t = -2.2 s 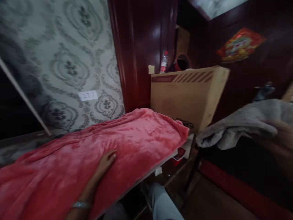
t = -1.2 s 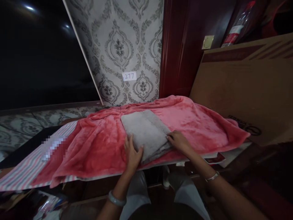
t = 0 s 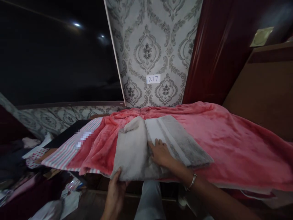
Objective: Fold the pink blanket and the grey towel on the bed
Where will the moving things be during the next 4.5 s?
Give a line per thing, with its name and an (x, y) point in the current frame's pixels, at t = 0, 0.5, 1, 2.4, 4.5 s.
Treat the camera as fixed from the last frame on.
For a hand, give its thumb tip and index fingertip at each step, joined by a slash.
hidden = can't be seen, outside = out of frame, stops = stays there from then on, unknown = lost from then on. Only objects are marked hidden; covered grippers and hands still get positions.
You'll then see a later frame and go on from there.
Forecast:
grey towel: (153, 147) (170, 144) (171, 149) (173, 148) (167, 128)
left hand: (123, 168)/(121, 163) (123, 149)/(120, 142) (140, 121)/(138, 120) (143, 165)/(143, 157) (138, 88)/(127, 81)
right hand: (153, 154)/(150, 141) (224, 121)/(216, 118) (217, 128)/(211, 128) (206, 135)/(197, 125) (190, 93)/(199, 84)

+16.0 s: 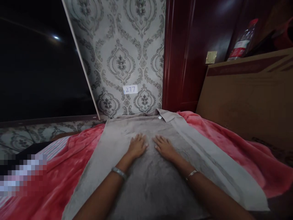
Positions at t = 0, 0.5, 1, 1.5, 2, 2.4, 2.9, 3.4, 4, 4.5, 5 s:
grey towel: (153, 162) (152, 154) (153, 159) (155, 165) (154, 165) (152, 157) (154, 158) (154, 159) (153, 159) (154, 161) (152, 162)
left hand: (146, 147)/(145, 138) (115, 140)/(113, 136) (115, 141)/(112, 136) (132, 145)/(130, 140) (119, 143)/(118, 141) (119, 143)/(119, 141) (118, 144)/(119, 144) (116, 141)/(118, 143) (116, 140)/(117, 142) (120, 147)/(121, 147) (118, 142)/(118, 145)
right hand: (157, 147)/(154, 140) (185, 137)/(185, 132) (142, 164)/(137, 152) (155, 197)/(144, 184) (179, 138)/(175, 135) (178, 136)/(176, 132) (176, 138)/(174, 137) (177, 136)/(175, 137) (179, 134)/(178, 134) (174, 139)/(172, 139) (173, 139)/(172, 139)

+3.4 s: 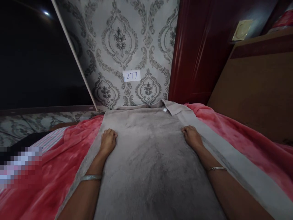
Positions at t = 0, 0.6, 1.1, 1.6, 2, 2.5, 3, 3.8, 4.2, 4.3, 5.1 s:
grey towel: (156, 156) (155, 157) (156, 158) (154, 159) (155, 159) (156, 160) (159, 158) (155, 153) (155, 150) (156, 152) (160, 155)
left hand: (115, 135)/(116, 137) (113, 134)/(115, 136) (119, 141)/(119, 142) (116, 136)/(116, 139) (117, 139)/(117, 141) (119, 138)/(120, 141) (120, 140)/(121, 143) (98, 141)/(96, 144) (97, 140)/(97, 140) (96, 143)/(98, 140) (104, 149)/(107, 141)
right hand: (184, 131)/(181, 133) (186, 129)/(185, 129) (180, 134)/(177, 134) (179, 135)/(177, 134) (177, 135)/(176, 134) (181, 131)/(180, 132) (181, 132)/(181, 133) (179, 135)/(180, 135) (179, 135)/(180, 136) (180, 135)/(180, 136) (182, 136)/(182, 137)

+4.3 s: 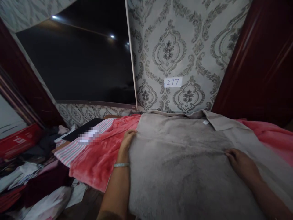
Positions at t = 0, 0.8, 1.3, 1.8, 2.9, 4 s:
grey towel: (190, 160) (194, 166) (185, 169) (185, 167) (181, 166) (186, 177)
left hand: (135, 134)/(137, 132) (139, 140)/(142, 134) (138, 138)/(139, 135) (135, 135)/(135, 134) (135, 133)/(135, 131) (129, 125)/(132, 124)
right hand: (225, 152)/(225, 153) (228, 155)/(228, 156) (223, 154)/(220, 153) (225, 151)/(220, 150) (217, 150)/(213, 149) (242, 150)/(237, 148)

